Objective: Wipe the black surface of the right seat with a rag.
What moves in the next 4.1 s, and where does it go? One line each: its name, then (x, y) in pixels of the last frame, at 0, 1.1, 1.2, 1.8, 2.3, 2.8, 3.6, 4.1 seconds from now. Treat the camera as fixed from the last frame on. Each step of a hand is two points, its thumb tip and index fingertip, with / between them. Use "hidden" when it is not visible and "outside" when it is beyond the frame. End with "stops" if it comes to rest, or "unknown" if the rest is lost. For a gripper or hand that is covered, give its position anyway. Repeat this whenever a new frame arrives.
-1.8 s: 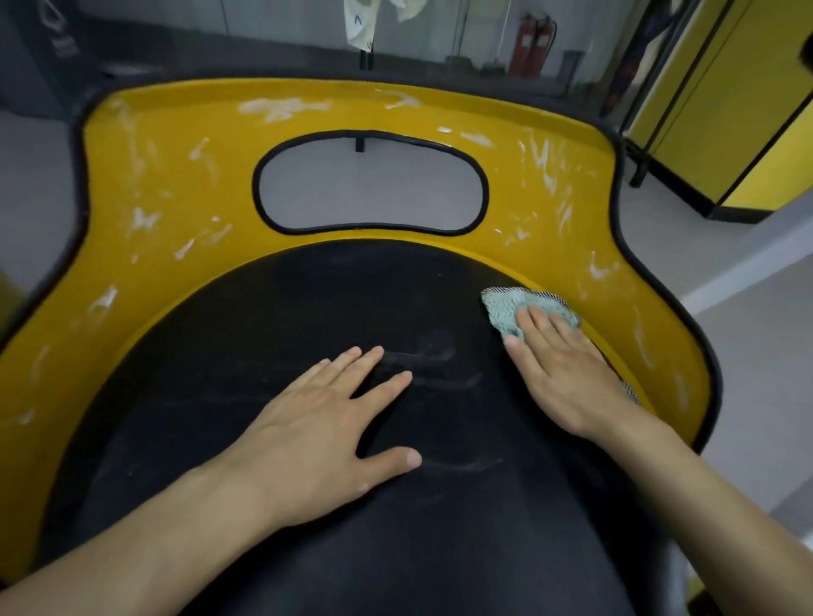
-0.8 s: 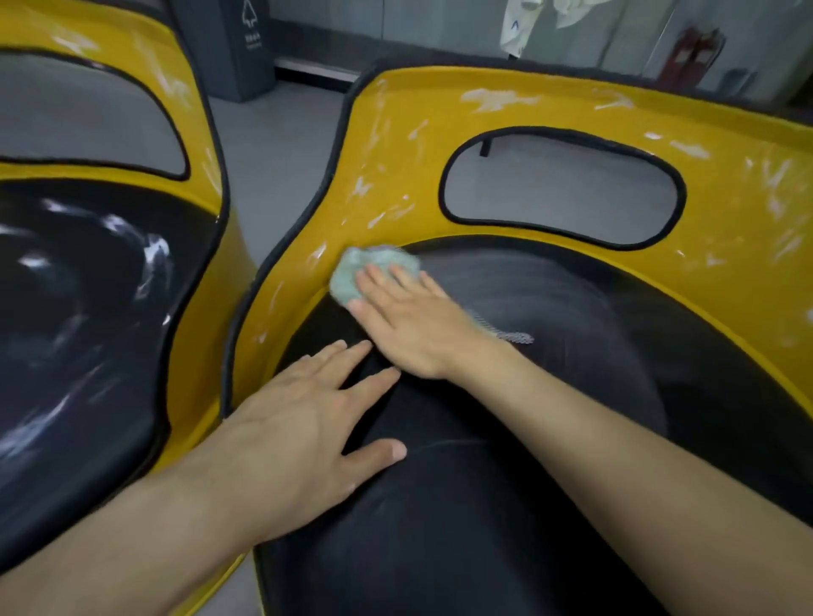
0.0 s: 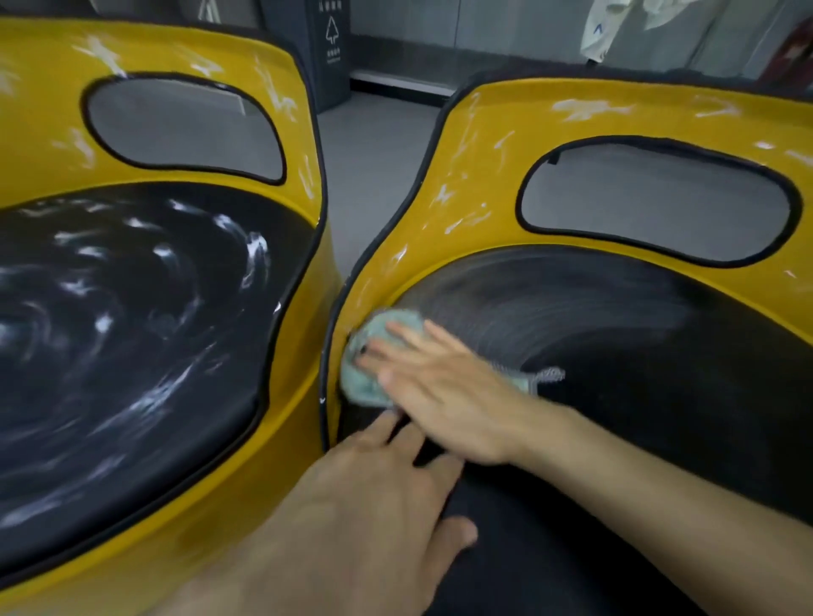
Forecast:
light green rag: (394, 356) (519, 497) (608, 486) (627, 462) (682, 477) (717, 403) (639, 350) (485, 378)
left hand: (485, 508)/(486, 411) (480, 397)/(483, 330) (525, 428)/(504, 352) (573, 452)/(559, 371) (601, 456)/(572, 366) (608, 464)/(582, 370) (585, 458)/(576, 356) (501, 505)/(484, 386)
right hand: (387, 364)/(355, 344) (521, 575)/(489, 475) (631, 554)/(590, 471) (637, 519)/(588, 438) (675, 559)/(642, 464) (725, 450)/(693, 378) (649, 375)/(627, 324) (511, 417)/(468, 356)

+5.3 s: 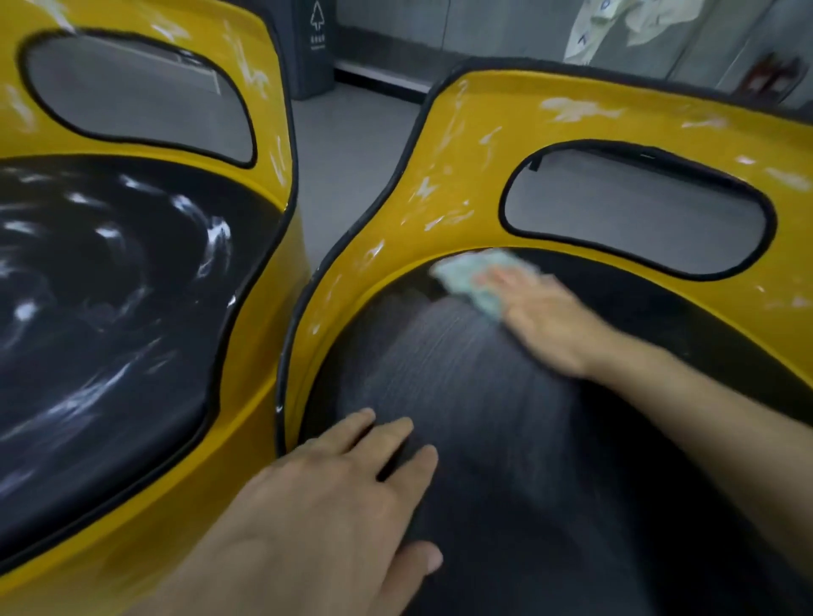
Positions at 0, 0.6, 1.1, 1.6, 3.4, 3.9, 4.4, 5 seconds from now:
light green rag: (483, 279) (383, 312) (660, 282) (492, 301) (512, 487) (626, 378) (691, 316) (604, 283)
left hand: (475, 521)/(475, 393) (459, 545)/(468, 416) (517, 528)/(490, 427) (487, 534)/(447, 380) unknown
right hand: (505, 297)/(476, 267) (408, 324)/(371, 300) (677, 306)/(663, 283) (512, 324)/(486, 286) (541, 565)/(469, 471) unknown

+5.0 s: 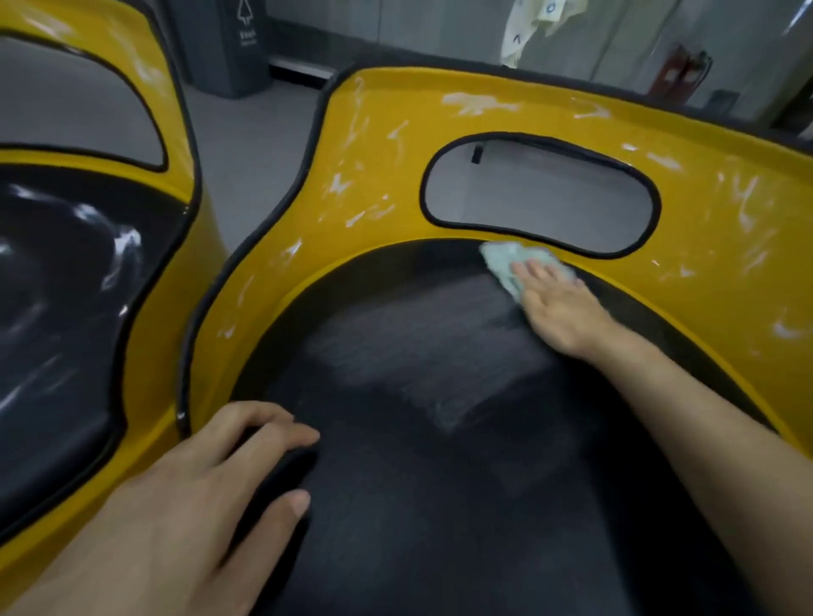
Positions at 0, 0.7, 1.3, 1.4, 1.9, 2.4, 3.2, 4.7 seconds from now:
light green rag: (521, 267) (390, 285) (315, 371) (347, 471) (380, 522) (742, 498) (466, 459) (425, 428)
left hand: (311, 508)/(333, 453) (313, 509)/(299, 431) (316, 577)/(271, 485) (310, 599)/(259, 510) outside/(319, 488) outside/(524, 485) (398, 427)/(400, 355) (387, 397)/(397, 364)
right hand: (534, 276)/(530, 260) (395, 313)/(383, 277) (318, 417)/(289, 356) (347, 579)/(307, 477) outside/(331, 509) (726, 575)/(696, 483) (467, 502)/(420, 432) (431, 434)/(421, 357)

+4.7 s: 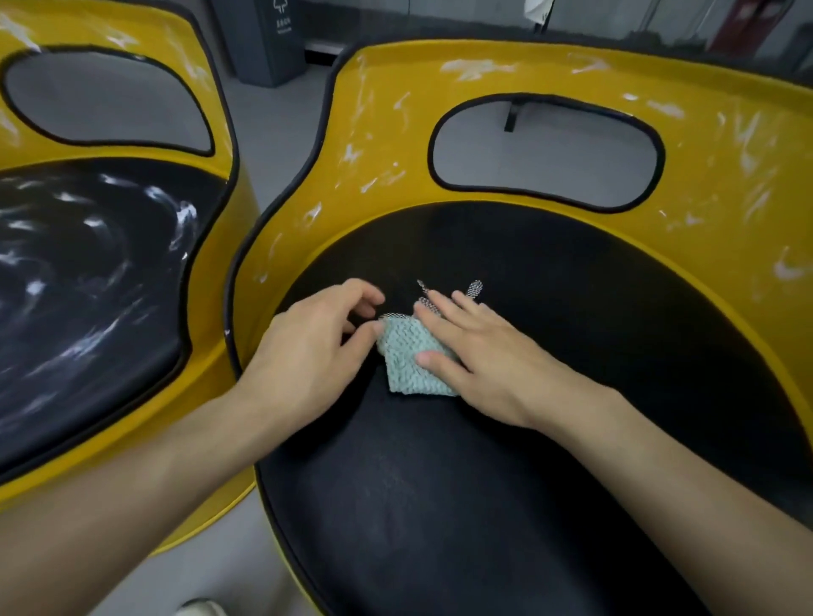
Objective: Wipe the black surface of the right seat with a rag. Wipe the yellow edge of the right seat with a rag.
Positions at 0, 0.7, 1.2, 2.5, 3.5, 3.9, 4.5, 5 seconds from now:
light green rag: (417, 352) (364, 260) (352, 294) (275, 292) (288, 257) (287, 262) (297, 240) (314, 217)
left hand: (381, 322)/(390, 297) (337, 387)/(340, 322) (257, 343)/(228, 227) (235, 238)/(267, 197) (240, 237)/(267, 180) (240, 234)/(275, 185) (267, 211)/(292, 158) (266, 206)/(300, 157)
right hand: (419, 354)/(415, 296) (374, 252)/(379, 217) (352, 308)/(343, 272) (269, 340)/(261, 288) (293, 284)/(288, 250) (286, 285)/(280, 246) (289, 256)/(307, 208) (303, 232)/(334, 180)

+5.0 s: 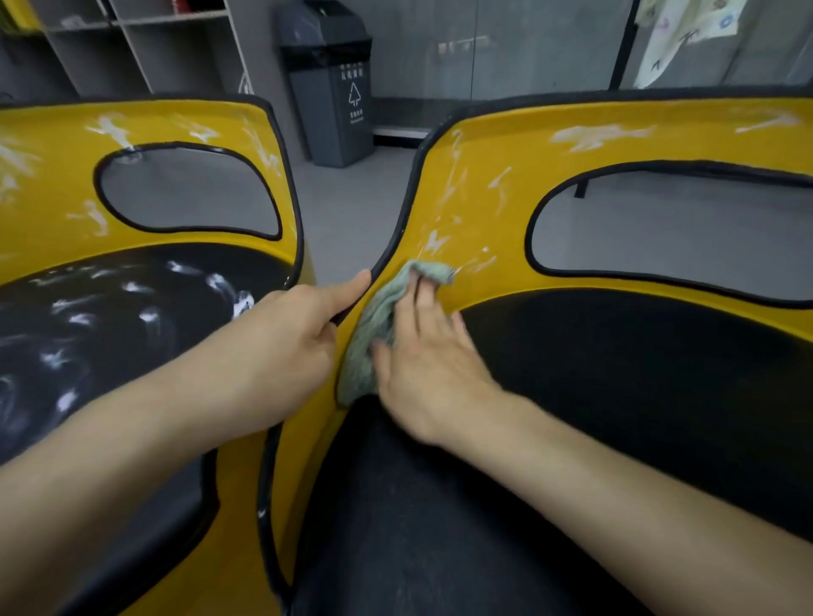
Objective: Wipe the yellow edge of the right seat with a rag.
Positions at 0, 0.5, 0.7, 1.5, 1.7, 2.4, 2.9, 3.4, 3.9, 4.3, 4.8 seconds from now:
light green rag: (387, 318) (397, 307) (387, 326) (405, 293) (402, 312) (424, 248) (427, 249) (428, 257) (430, 275) (430, 265) (437, 255)
left hand: (331, 313)/(377, 251) (367, 308)/(387, 242) (404, 317)/(387, 234) (385, 283)/(382, 243) (379, 270)/(382, 242) (405, 270)/(402, 225) (407, 264)/(403, 221) (409, 261)/(406, 215) (415, 261)/(407, 214) (414, 255)/(407, 214) (427, 235)/(414, 172)
right hand: (374, 338)/(414, 272) (386, 326)/(423, 263) (354, 386)/(371, 321) (370, 339)/(416, 271) (366, 344)/(414, 280) (396, 296)/(432, 226) (407, 283)/(443, 211) (408, 290)/(443, 221) (408, 308)/(437, 246) (411, 296)/(436, 238) (407, 301)/(438, 240)

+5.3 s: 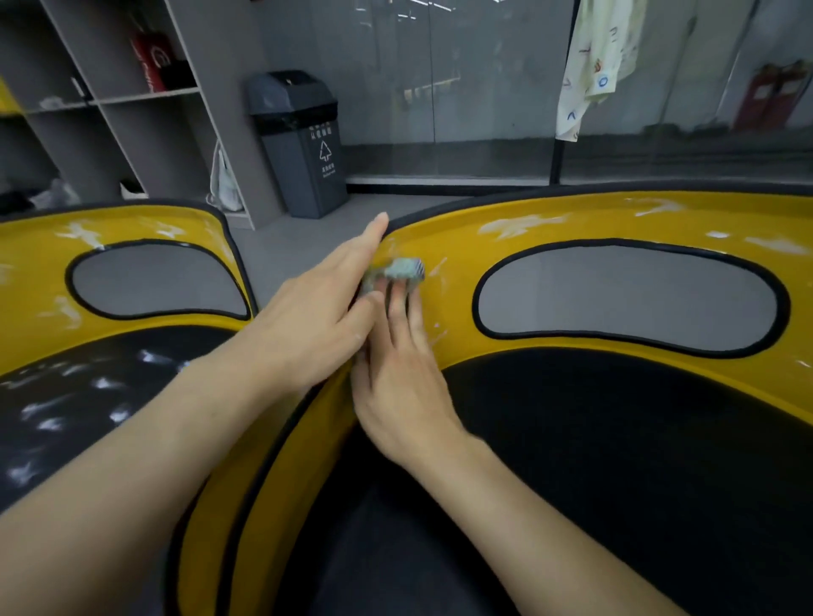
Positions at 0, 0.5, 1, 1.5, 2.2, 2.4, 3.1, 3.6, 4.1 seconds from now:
light green rag: (395, 276) (397, 297) (397, 325) (389, 282) (409, 268) (426, 287) (432, 290) (445, 302) (452, 299)
left hand: (380, 287)/(387, 204) (427, 326)/(407, 201) (453, 327)/(424, 197) (421, 310)/(418, 207) (423, 260)/(430, 202) (414, 236)/(427, 199) (420, 325)/(417, 204) (423, 325)/(422, 210) (422, 324)/(425, 207)
right hand: (356, 346)/(382, 272) (372, 350)/(402, 287) (381, 384)/(387, 312) (357, 337)/(383, 272) (392, 315)/(419, 236) (379, 349)/(409, 270) (410, 353)/(429, 279) (416, 341)/(450, 266) (404, 340)/(454, 273)

